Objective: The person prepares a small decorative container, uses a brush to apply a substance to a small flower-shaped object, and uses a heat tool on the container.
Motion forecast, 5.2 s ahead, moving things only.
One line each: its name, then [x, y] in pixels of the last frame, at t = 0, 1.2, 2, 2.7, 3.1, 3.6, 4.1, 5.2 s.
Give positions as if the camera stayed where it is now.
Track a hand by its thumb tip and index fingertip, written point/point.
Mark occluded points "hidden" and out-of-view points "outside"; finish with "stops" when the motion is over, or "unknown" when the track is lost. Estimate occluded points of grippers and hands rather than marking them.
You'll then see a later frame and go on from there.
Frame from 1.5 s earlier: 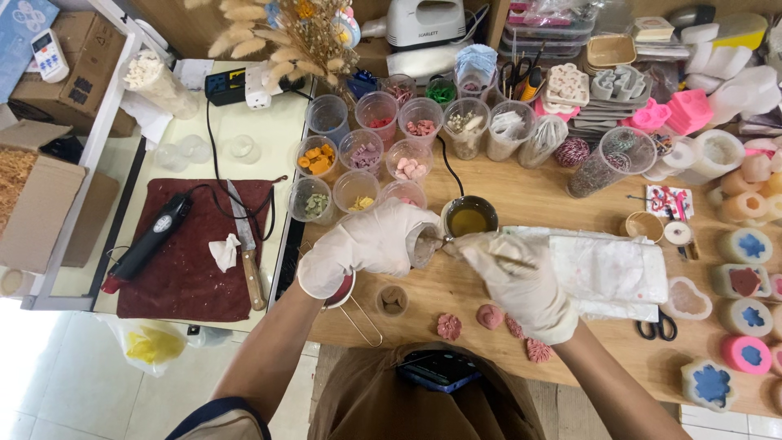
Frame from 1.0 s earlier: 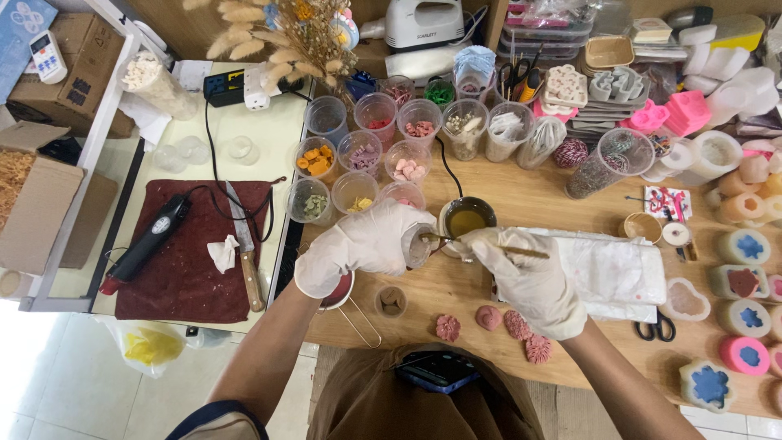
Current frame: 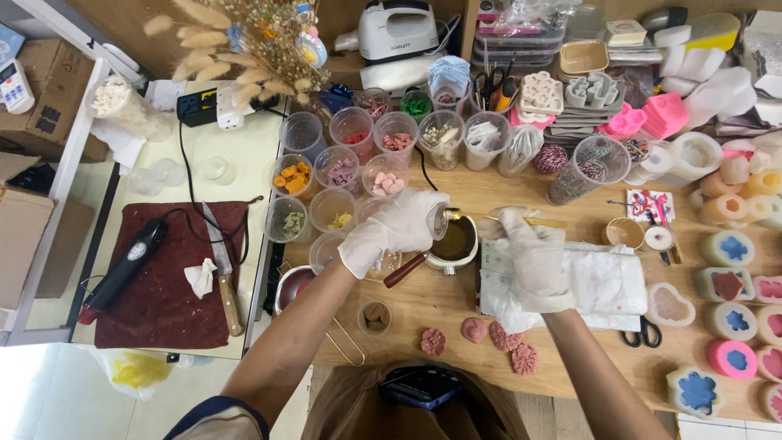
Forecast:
small clear glass jar: [437, 221] [404, 207] [419, 238] [419, 238] [419, 235] [421, 235] [425, 241] [429, 250]
long gold spoon: [503, 219] [480, 237] [503, 228] [462, 235] [461, 227] [462, 226] [459, 222] [459, 235]
left hand: [432, 234]/[447, 211] [407, 231]/[414, 193] [438, 262]/[432, 217] [445, 250]/[427, 208] [444, 243]/[426, 204] [445, 244]/[427, 202] [447, 246]/[436, 210] [446, 263]/[449, 224]
right hand: [500, 218]/[489, 218] [468, 237]/[474, 238] [524, 226]/[511, 234] [448, 231]/[441, 245] [450, 221]/[445, 240] [450, 220]/[449, 225] [450, 226]/[452, 233] [442, 245]/[444, 241]

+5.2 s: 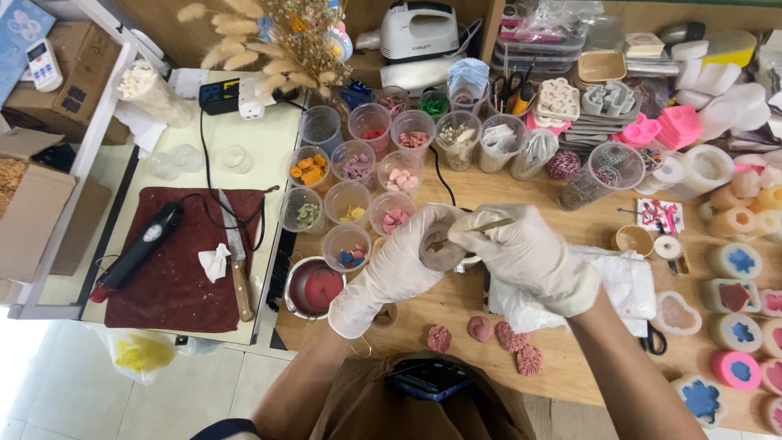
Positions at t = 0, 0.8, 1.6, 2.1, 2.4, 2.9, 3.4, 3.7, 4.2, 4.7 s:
small clear glass jar: [441, 246] [440, 250] [442, 250] [438, 248] [433, 255] [438, 244] [426, 245] [422, 254] [419, 263] [421, 267]
long gold spoon: [473, 231] [457, 242] [469, 239] [463, 244] [454, 248] [484, 232] [481, 237] [469, 249] [465, 252] [480, 251]
left hand: [457, 259]/[462, 221] [460, 264]/[469, 229] [442, 264]/[465, 227] [437, 268]/[459, 230] [427, 273]/[452, 252] [419, 261]/[462, 229] [440, 244]/[450, 228] [435, 230]/[445, 238] [429, 272]/[448, 252] [437, 256]/[447, 260]
right hand: [455, 240]/[457, 236] [454, 247]/[453, 249] [462, 242]/[457, 234] [456, 252]/[446, 248] [451, 257]/[439, 256] [468, 230]/[461, 237] [478, 229]/[462, 237] [454, 246]/[447, 261] [458, 244]/[447, 253] [479, 242]/[465, 253]

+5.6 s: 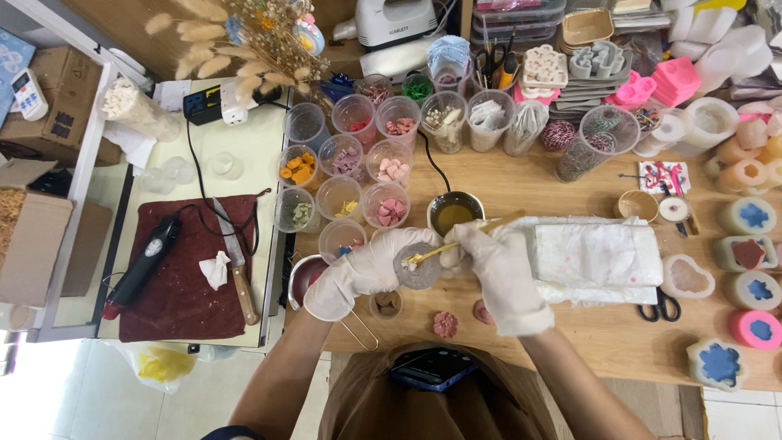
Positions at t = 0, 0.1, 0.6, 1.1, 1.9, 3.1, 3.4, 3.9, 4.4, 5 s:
small clear glass jar: [417, 265] [415, 263] [408, 263] [416, 259] [414, 250] [414, 246] [409, 266] [414, 270] [410, 274] [384, 257]
long gold spoon: [464, 238] [459, 245] [457, 247] [456, 247] [460, 248] [479, 227] [451, 239] [442, 247] [443, 251] [505, 212]
left hand: [432, 262]/[444, 258] [427, 277]/[441, 254] [421, 243]/[429, 249] [427, 279]/[441, 246] [420, 231]/[433, 232] [426, 260]/[422, 220] [416, 287]/[435, 258] [407, 293]/[441, 265] [403, 289]/[431, 274] [381, 286]/[407, 258]
right hand: [462, 230]/[449, 242] [445, 238]/[441, 268] [453, 236]/[439, 247] [440, 243]/[431, 267] [446, 241]/[435, 257] [477, 217]/[465, 226] [435, 246]/[435, 263] [445, 230]/[440, 248] [428, 254]/[423, 266] [496, 206]/[487, 213]

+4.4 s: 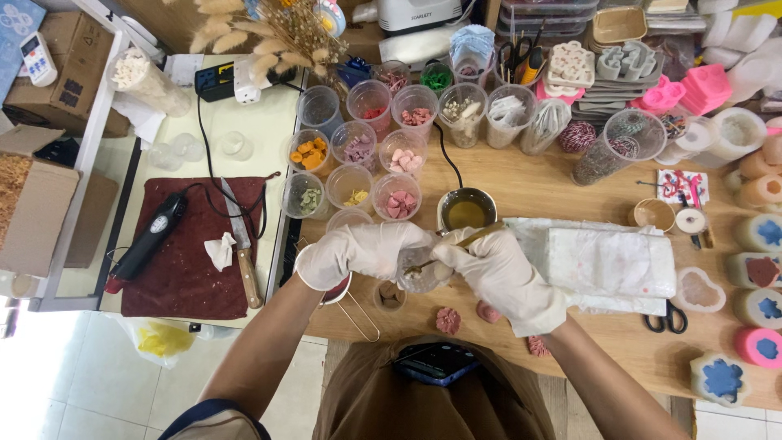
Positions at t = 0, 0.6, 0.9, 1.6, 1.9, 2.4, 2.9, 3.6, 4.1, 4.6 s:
small clear glass jar: [419, 269] [394, 250] [378, 253] [385, 259] [386, 257] [395, 249] [395, 246] [396, 245] [417, 241] [419, 251]
long gold spoon: [456, 248] [520, 213] [501, 216] [492, 222] [491, 220] [491, 221] [491, 220] [504, 209] [456, 247] [454, 239]
left hand: [411, 283]/[441, 270] [389, 279]/[417, 252] [375, 282]/[383, 235] [388, 287]/[402, 244] [390, 286]/[403, 245] [402, 278]/[408, 234] [403, 277]/[409, 235] [411, 270]/[415, 230] [431, 252]/[425, 217] [439, 261]/[433, 226]
right hand: [440, 250]/[434, 262] [511, 206]/[501, 213] [499, 209]/[493, 224] [492, 221]/[488, 216] [493, 219]/[488, 214] [490, 228]/[486, 222] [490, 220]/[488, 215] [513, 211]/[510, 239] [464, 239]/[455, 238] [462, 230]/[452, 233]

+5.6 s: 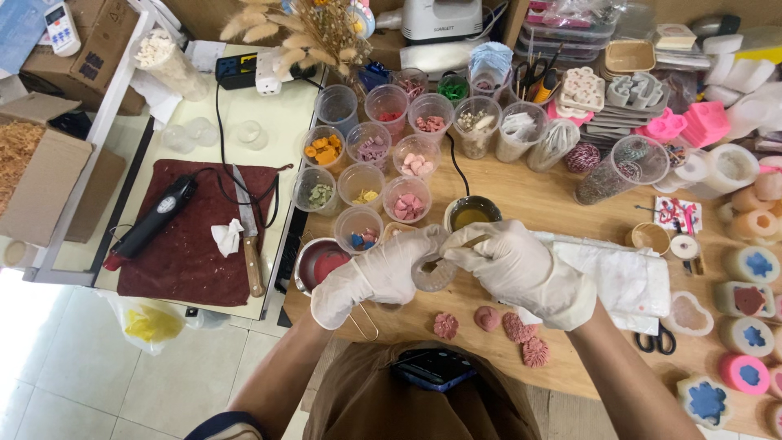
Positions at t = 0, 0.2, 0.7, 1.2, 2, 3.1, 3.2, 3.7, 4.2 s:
small clear glass jar: [431, 271] [431, 263] [370, 248] [347, 264] [263, 258] [169, 233] stops
long gold spoon: [462, 248] [474, 242] [499, 230] [499, 243] [303, 213] stops
black heat gun with red nozzle: [153, 219] [153, 219] [153, 219] [153, 219] [153, 219] [81, 241] [19, 235] outside outside
left hand: [414, 277]/[451, 247] [421, 275]/[449, 244] [389, 269]/[382, 234] [360, 288]/[354, 251] [271, 280]/[267, 243] [162, 248]/[185, 220] [111, 234]/[151, 213] outside [9, 168]/[4, 164]
right hand: [450, 258]/[445, 253] [464, 239]/[454, 249] [500, 231]/[498, 249] [527, 250]/[565, 247] [368, 317]/[374, 308] [230, 331]/[259, 295] [164, 328]/[205, 268] [180, 247]/[203, 217] [211, 243]/[213, 230]

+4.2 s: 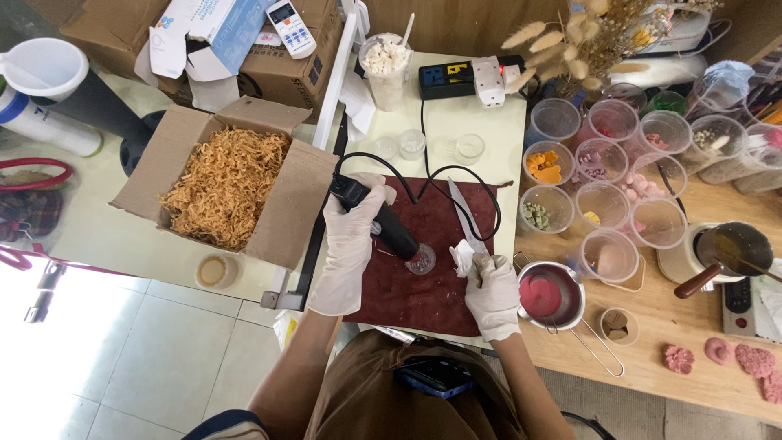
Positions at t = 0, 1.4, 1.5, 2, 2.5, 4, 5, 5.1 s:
black heat gun with red nozzle: [376, 220] [397, 212] [399, 213] [392, 211] [401, 218] [391, 217] [377, 237] [374, 236]
left hand: [382, 189]/[376, 184] [426, 185]/[415, 176] [426, 183]/[414, 173] [410, 179]/[402, 171] [420, 187]/[410, 177] [408, 182]/[399, 175] [396, 201]/[387, 194] [392, 200]/[383, 194]
right hand: [473, 271]/[478, 259] [464, 285]/[459, 256] stops

